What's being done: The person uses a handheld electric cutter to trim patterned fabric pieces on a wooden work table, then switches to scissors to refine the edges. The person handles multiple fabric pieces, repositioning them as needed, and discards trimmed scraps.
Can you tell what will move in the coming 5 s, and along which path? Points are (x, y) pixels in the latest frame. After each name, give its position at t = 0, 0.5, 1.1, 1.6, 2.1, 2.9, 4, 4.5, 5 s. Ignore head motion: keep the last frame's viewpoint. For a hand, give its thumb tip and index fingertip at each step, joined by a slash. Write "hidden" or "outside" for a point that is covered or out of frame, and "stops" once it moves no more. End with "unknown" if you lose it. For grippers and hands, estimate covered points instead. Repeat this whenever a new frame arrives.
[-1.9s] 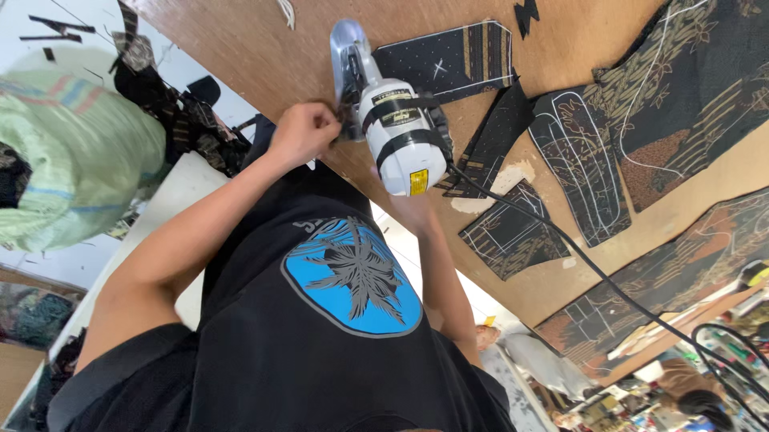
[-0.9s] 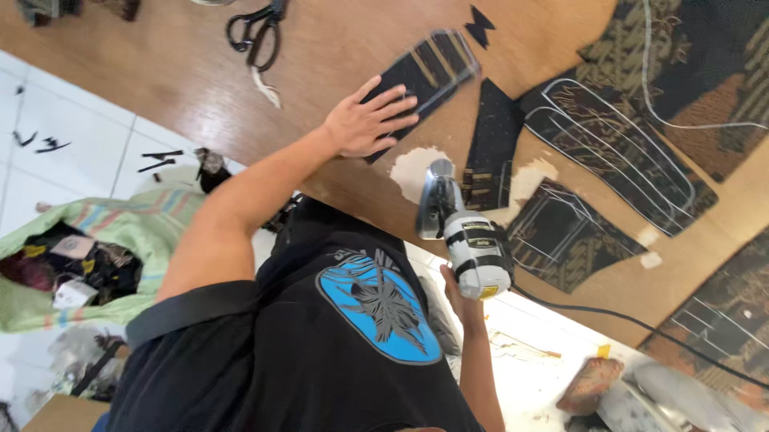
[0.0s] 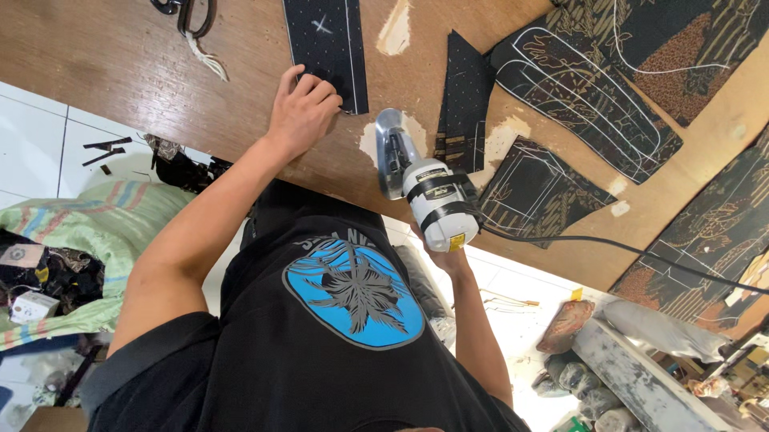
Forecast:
white electric fabric cutter: (429, 192) (411, 195) (405, 173) (401, 145) (393, 117) (353, 8) outside stops
black fabric piece with chalk X and gold stripes: (324, 36) (340, 68) (341, 73) (340, 72) (338, 75) (337, 70) (328, 62) (320, 58) (311, 54)
angular black fabric offcut: (464, 102) (464, 102) (464, 102) (464, 102) (464, 102) (464, 102) (464, 102) (447, 134) (411, 173)
small zigzag black fabric scrap: outside outside outside outside outside outside outside (451, 38) hidden
left hand: (336, 111)/(336, 106) (329, 114)/(329, 53) (331, 119)/(334, 62) (327, 94)/(320, 32) (316, 71)/(304, 6) (310, 75)/(302, 1) (304, 52)/(289, 5) (294, 46)/(284, 3) (301, 39)/outside
right hand: (412, 229)/(417, 217) (393, 229)/(395, 220) (386, 206)/(390, 209) (382, 183)/(389, 190) (374, 163)/(383, 181) (351, 80)/(358, 85) (383, 32)/(404, 10) (433, 84)/(458, 39) (406, 182)/(408, 175)

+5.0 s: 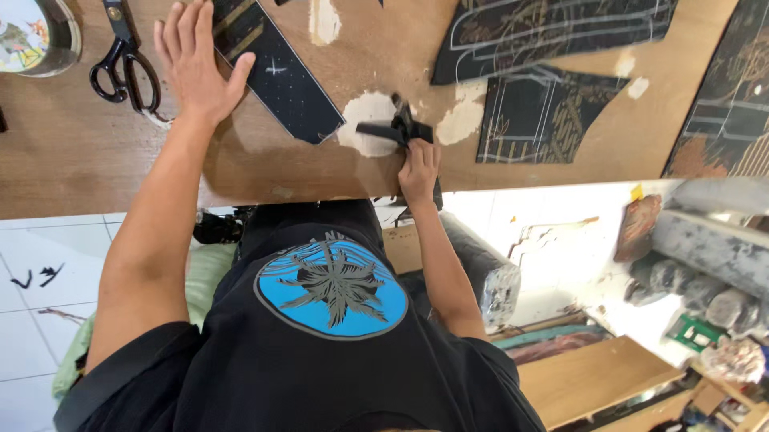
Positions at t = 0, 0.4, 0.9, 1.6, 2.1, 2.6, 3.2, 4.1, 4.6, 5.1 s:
black fabric piece with chalk X and gold stripes: (274, 66) (266, 74) (278, 132) (240, 163) (176, 147) (160, 131) (65, 80) outside stops
left hand: (249, 58)/(208, 6) (258, 58)/(208, 7) (235, 110)/(189, 81) (173, 163)/(161, 155) outside outside outside outside outside outside
right hand: (412, 149)/(411, 141) (395, 252)/(395, 252) (313, 127)/(310, 118) (235, 171)/(220, 138) (164, 158)/(151, 138) (141, 150)/(136, 121) (28, 103)/(30, 64) outside outside (139, 208)/(146, 197)

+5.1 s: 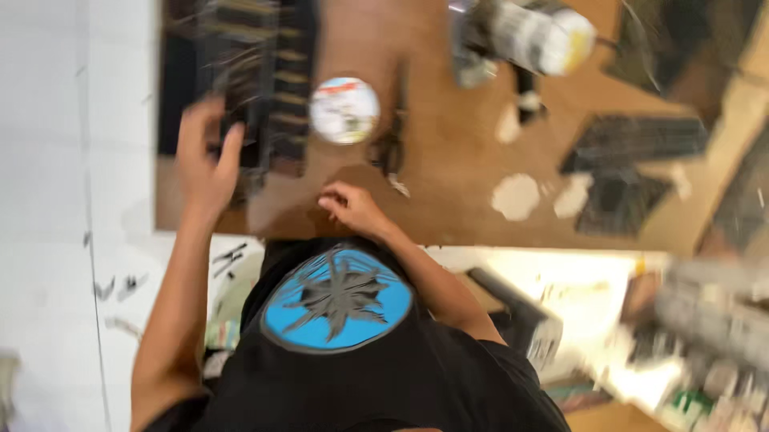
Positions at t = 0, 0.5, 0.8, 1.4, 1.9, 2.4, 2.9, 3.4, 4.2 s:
small black pocket piece with chalk lines and gold pattern: (234, 102) (258, 92) hidden hidden hidden hidden hidden hidden hidden
long patterned fabric with curved chalk outlines: (634, 140) (634, 140) (634, 140) (634, 140) (659, 121) (642, 112) (634, 109) stops
patterned fabric with chalk pocket outline: (613, 202) (613, 202) (613, 202) (613, 202) (613, 202) (613, 202) (570, 175) (503, 173) (444, 157)
left hand: (238, 134)/(223, 118) (384, 206)/(387, 199) (421, 193)/(422, 187) (467, 203)/(467, 197) (463, 207)/(462, 204) (477, 218)/(476, 211) (519, 200)/(509, 201) (440, 197)/(428, 200) (399, 136)/(399, 123)
right hand: (322, 202)/(322, 195) (421, 224)/(422, 215) (491, 214)/(489, 206) (526, 206)/(525, 205) (582, 124)/(611, 106) (595, 120)/(622, 103) (590, 203)/(602, 205) (534, 202)/(542, 205) (492, 141)/(499, 126)

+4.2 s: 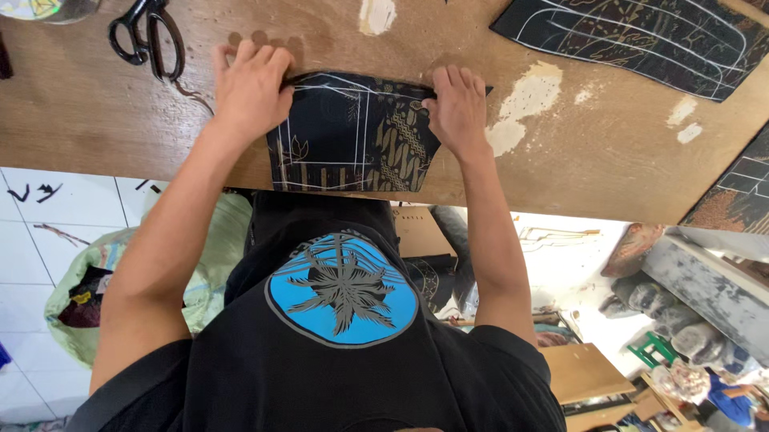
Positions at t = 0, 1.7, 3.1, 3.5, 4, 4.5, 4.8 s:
white electric fabric cutter: hidden hidden (465, 201) (442, 257) (421, 259) (396, 236) (396, 227)
patterned fabric with chalk pocket outline: (327, 132) (310, 98) (316, 143) (322, 114) (339, 103) (336, 106) (334, 99)
left hand: (289, 91)/(285, 72) (211, 49)/(166, 8) (316, 90)/(312, 66) (317, 133)/(317, 118) (336, 148)/(337, 147) (346, 111)/(350, 80) (349, 82)/(353, 49)
right hand: (425, 103)/(433, 84) outside (435, 201)/(441, 200) (415, 267)/(417, 267) (399, 277)/(401, 268) (371, 257)/(368, 247) (364, 242)/(367, 237)

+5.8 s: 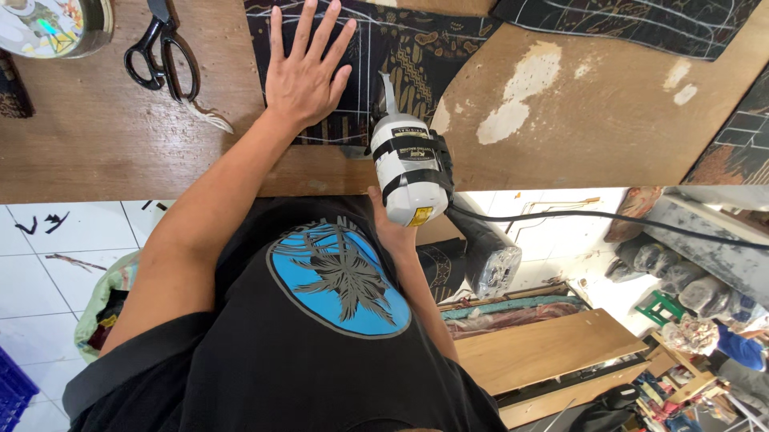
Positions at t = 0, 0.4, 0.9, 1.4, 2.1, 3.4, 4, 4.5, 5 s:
white electric fabric cutter: (406, 162) (411, 131) (417, 64) (438, 109) (431, 156) (424, 142) (397, 97) (437, 144) (429, 142)
patterned fabric with chalk pocket outline: (316, 74) (314, 74) (316, 75) (304, 82) (279, 124) (270, 92) (269, 90) (275, 94) (288, 90)
left hand: (345, 67)/(347, 25) (344, 70)/(345, 24) (348, 73)/(340, 22) (336, 93)/(333, 39) (286, 74)/(303, 58) (307, 83)/(291, 37) (308, 83)/(284, 35) (314, 100)/(319, 52) (325, 93)/(309, 45)
right hand: (372, 189)/(381, 174) (374, 166)/(383, 164) (377, 106)/(386, 108) (415, 156)/(424, 142) (412, 199)/(421, 196) (424, 192)/(412, 174) (377, 147)/(384, 134) (442, 192)/(439, 174) (426, 199)/(419, 180)

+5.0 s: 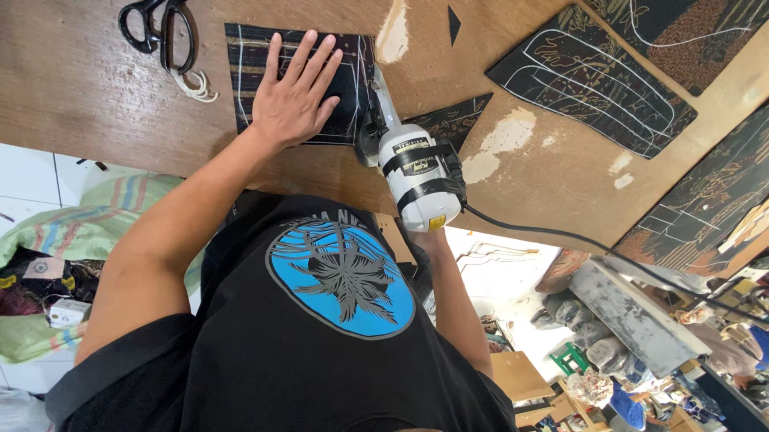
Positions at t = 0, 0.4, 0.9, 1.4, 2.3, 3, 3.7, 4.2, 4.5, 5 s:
white electric fabric cutter: (413, 166) (410, 132) (412, 69) (426, 168) (403, 172) (404, 135) (401, 41) (409, 32) (430, 134) (421, 161)
patterned fabric with chalk pocket outline: (300, 86) (293, 84) (295, 87) (295, 49) (306, 45) (303, 41) (292, 32) (292, 35) (274, 75) (275, 91)
left hand: (336, 99)/(333, 51) (331, 98)/(331, 46) (330, 99)/(314, 46) (309, 84)/(343, 51) (327, 39)/outside (327, 36)/outside (326, 33)/outside (326, 32)/outside (309, 84)/(331, 44) (296, 53)/(316, 39)
right hand: (399, 218)/(396, 198) (382, 173)/(386, 158) (387, 125)/(398, 110) (422, 212)/(422, 195) (379, 202)/(382, 194) (373, 165)/(377, 164) (360, 90)/(368, 102) (378, 88)/(382, 91) (403, 168)/(406, 175) (406, 198)/(411, 184)

